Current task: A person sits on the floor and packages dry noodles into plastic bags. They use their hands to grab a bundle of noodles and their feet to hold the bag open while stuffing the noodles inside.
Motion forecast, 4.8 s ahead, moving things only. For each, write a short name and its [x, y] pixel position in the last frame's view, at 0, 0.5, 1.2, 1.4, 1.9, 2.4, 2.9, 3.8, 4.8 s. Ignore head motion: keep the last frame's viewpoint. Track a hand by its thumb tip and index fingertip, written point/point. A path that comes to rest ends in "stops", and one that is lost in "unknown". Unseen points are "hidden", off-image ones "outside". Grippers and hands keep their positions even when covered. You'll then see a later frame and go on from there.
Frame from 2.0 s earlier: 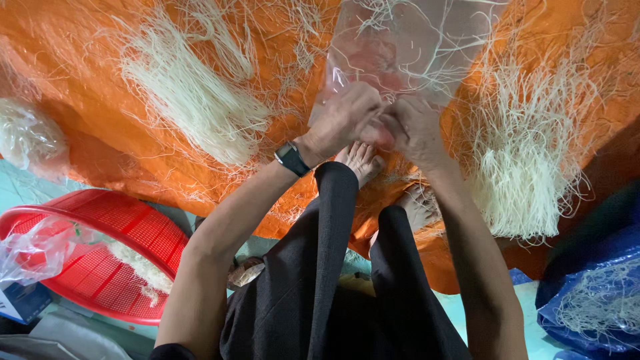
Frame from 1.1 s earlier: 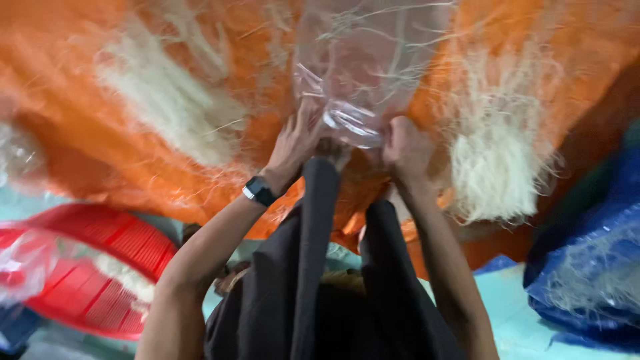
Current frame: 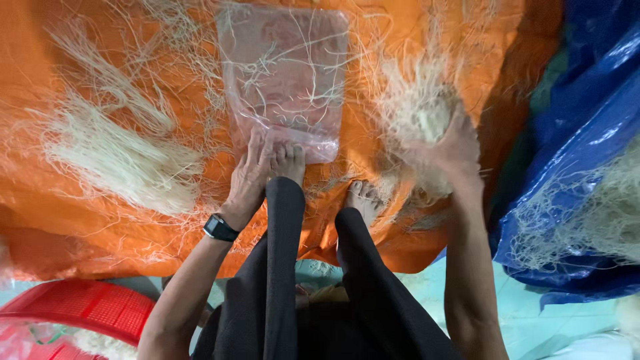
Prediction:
clear plastic bag: [284, 80] [283, 83] [285, 86] [287, 85] [279, 80] [276, 81] [275, 86] [275, 88] [268, 85]
bundle of dry white noodles: [422, 118] [411, 127] [411, 127] [406, 136] [311, 167] [303, 153] [285, 153] [262, 136] [251, 94]
left hand: [271, 181]/[272, 138] [271, 171]/[271, 136] [276, 152]/[270, 152] [279, 157]/[272, 154] [272, 166]/[272, 130] [262, 164]/[273, 147] [264, 147]/[279, 126] [270, 189]/[268, 187] [262, 198]/[257, 197]
right hand: [405, 148]/[462, 104] [379, 165]/[435, 119] [390, 145]/[426, 124] [394, 166]/[426, 139] [319, 183]/[286, 157] [311, 167]/[306, 133] [278, 147]/[282, 125] [273, 178]/[263, 150] [288, 158]/[281, 150]

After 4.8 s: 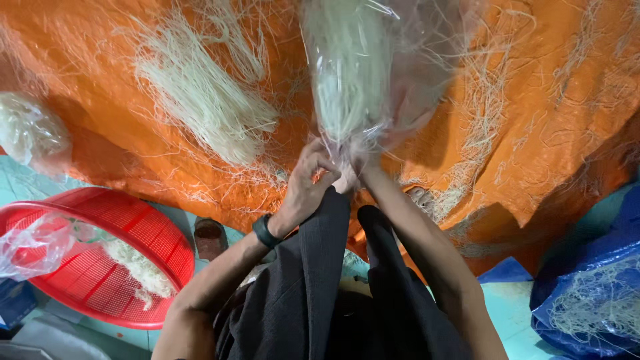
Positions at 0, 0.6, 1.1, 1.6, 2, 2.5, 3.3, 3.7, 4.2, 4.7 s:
clear plastic bag: [378, 62] [384, 63] [389, 69] [397, 102] [405, 156] [405, 158] [383, 148] [387, 151] [405, 142] [449, 125]
bundle of dry white noodles: [350, 65] [374, 53] [379, 67] [404, 93] [406, 150] [405, 158] [383, 146] [388, 147] [405, 140] [451, 125]
left hand: [339, 178]/[334, 175] [347, 175]/[356, 179] [338, 140]/[369, 132] [376, 148]/[380, 99] [403, 155]/[416, 111] [417, 149]/[437, 123] [383, 137]/[384, 121] [397, 144]/[409, 126] [373, 133]/[391, 112] [415, 171]/[439, 156]
right hand: [362, 142]/[358, 132] [356, 158]/[351, 151] [371, 182]/[392, 170] [422, 153]/[442, 103] [389, 173]/[420, 120] [420, 168]/[432, 149] [401, 147]/[404, 128] [389, 160]/[402, 141] [434, 146]/[436, 146] [537, 167]/[559, 137]

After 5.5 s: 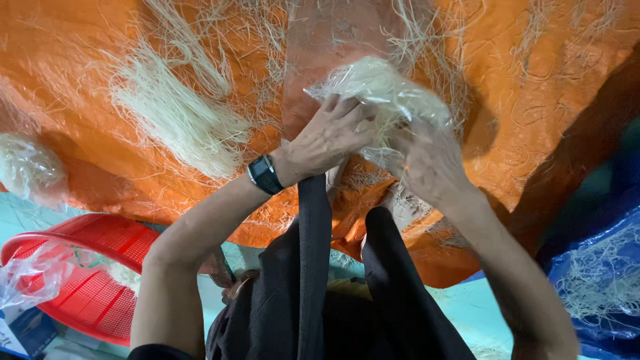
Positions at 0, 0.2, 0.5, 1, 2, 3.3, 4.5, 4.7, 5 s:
clear plastic bag: [385, 108] [405, 117] [381, 118] [369, 137] [333, 123] [339, 117] [361, 119] stops
bundle of dry white noodles: [383, 105] [400, 115] [381, 111] [369, 137] [333, 121] [341, 118] [362, 116] [362, 118] [353, 116]
handful of loose noodle strands: [435, 60] [435, 60] [435, 60] [435, 60] [431, 163] [435, 185] [449, 200] [475, 197] [369, 161]
left hand: [357, 139]/[369, 140] [354, 151]/[360, 144] [359, 162]/[359, 157] [341, 165]/[331, 166] [325, 160]/[321, 164] [353, 159]/[349, 169] [348, 156]/[370, 145] [351, 151]/[378, 142] [341, 168]/[356, 170]
right hand: [384, 164]/[390, 148] [409, 158]/[424, 148] [368, 175]/[378, 164] [388, 164]/[398, 156] [412, 176]/[407, 154] [426, 166]/[425, 163] [462, 203]/[457, 196] [482, 221]/[478, 193] [398, 153]/[372, 153]

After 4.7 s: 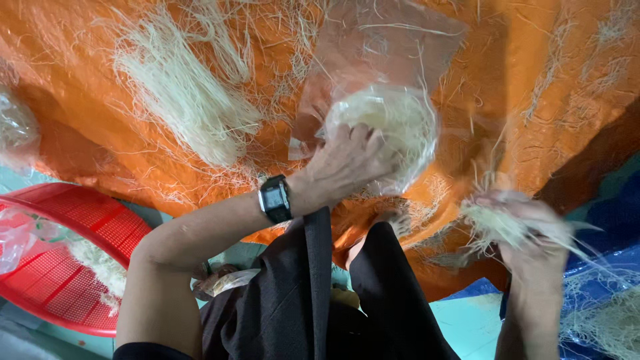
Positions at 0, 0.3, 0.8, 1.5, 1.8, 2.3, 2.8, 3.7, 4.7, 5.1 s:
clear plastic bag: [385, 132] [385, 133] [380, 129] [384, 129] [384, 133] [397, 139] [383, 141] [378, 135] [398, 213] [395, 201]
bundle of dry white noodles: [388, 128] [378, 125] [373, 123] [384, 127] [384, 130] [397, 137] [384, 138] [377, 132] [397, 225] [392, 213]
handful of loose noodle strands: [505, 222] [400, 174] hidden hidden hidden hidden hidden hidden hidden hidden
left hand: [371, 158]/[400, 154] [355, 173]/[370, 177] [373, 182]/[371, 179] [371, 177]/[372, 178] [353, 173]/[359, 168] [381, 133]/[388, 103] [369, 150]/[373, 128] [345, 160]/[358, 153] [398, 217]/[406, 191] [398, 201]/[390, 187]
right hand: [494, 244]/[496, 217] [420, 168]/[395, 164] [385, 174]/[357, 154] [404, 177]/[402, 182] [404, 185]/[408, 182] [430, 122]/[431, 120] [424, 139]/[433, 139] [367, 194]/[368, 161] [440, 180]/[442, 183] [415, 218]/[415, 185]

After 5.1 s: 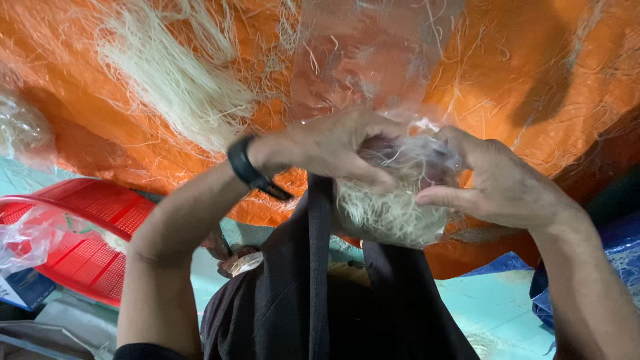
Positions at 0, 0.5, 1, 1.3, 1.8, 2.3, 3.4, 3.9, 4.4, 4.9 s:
clear plastic bag: [393, 188] [418, 197] [477, 171] [451, 197] [422, 183] [403, 157] [437, 152] [413, 163] [406, 143] [400, 142]
bundle of dry white noodles: [390, 202] [414, 210] [461, 173] [430, 194] [409, 178] [398, 155] [431, 155] [407, 163] [401, 143] [395, 141]
left hand: [392, 191]/[384, 174] [421, 143]/[422, 120] [372, 183]/[390, 128] [372, 187]/[388, 125] [385, 212]/[392, 157] [330, 154]/[380, 142] [378, 145]/[388, 126] [359, 110]/[371, 108] [346, 95]/[365, 100] [349, 91]/[362, 89]
right hand: [418, 206]/[419, 167] [475, 178]/[472, 164] [610, 219]/[575, 200] [512, 338]/[511, 244] [422, 227]/[457, 158] [428, 198]/[460, 152] [534, 164]/[509, 133] [432, 218]/[427, 190] [408, 197]/[410, 163] [411, 189]/[402, 183]

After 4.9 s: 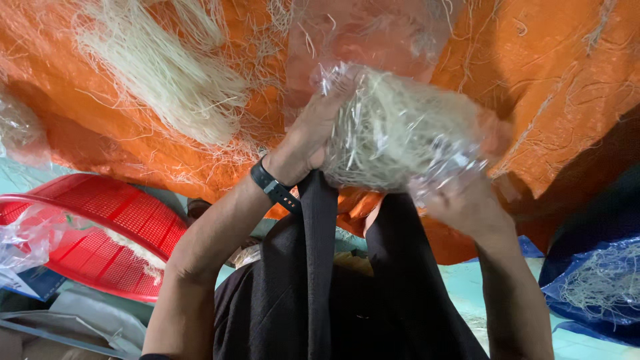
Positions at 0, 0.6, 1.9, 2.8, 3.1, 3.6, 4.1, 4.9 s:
clear plastic bag: [408, 133] [430, 137] [450, 81] [405, 45] [416, 128] [431, 110] [492, 156] [483, 173]
bundle of dry white noodles: [402, 132] [425, 136] [442, 73] [403, 26] [418, 125] [426, 112] [482, 151] [480, 172]
left hand: [353, 78]/[367, 74] [389, 128]/[387, 106] [384, 66]/[380, 18] [395, 119]/[407, 98] [392, 220]/[416, 156] [378, 131]/[389, 137] [440, 243]/[468, 105] [430, 150]/[457, 143]
right hand: [418, 182]/[409, 176] [445, 205]/[500, 171] [421, 170]/[408, 156] [483, 81]/[469, 69] [463, 97]/[467, 105] [444, 169]/[450, 149] [493, 213]/[495, 213] [536, 191]/[533, 173]

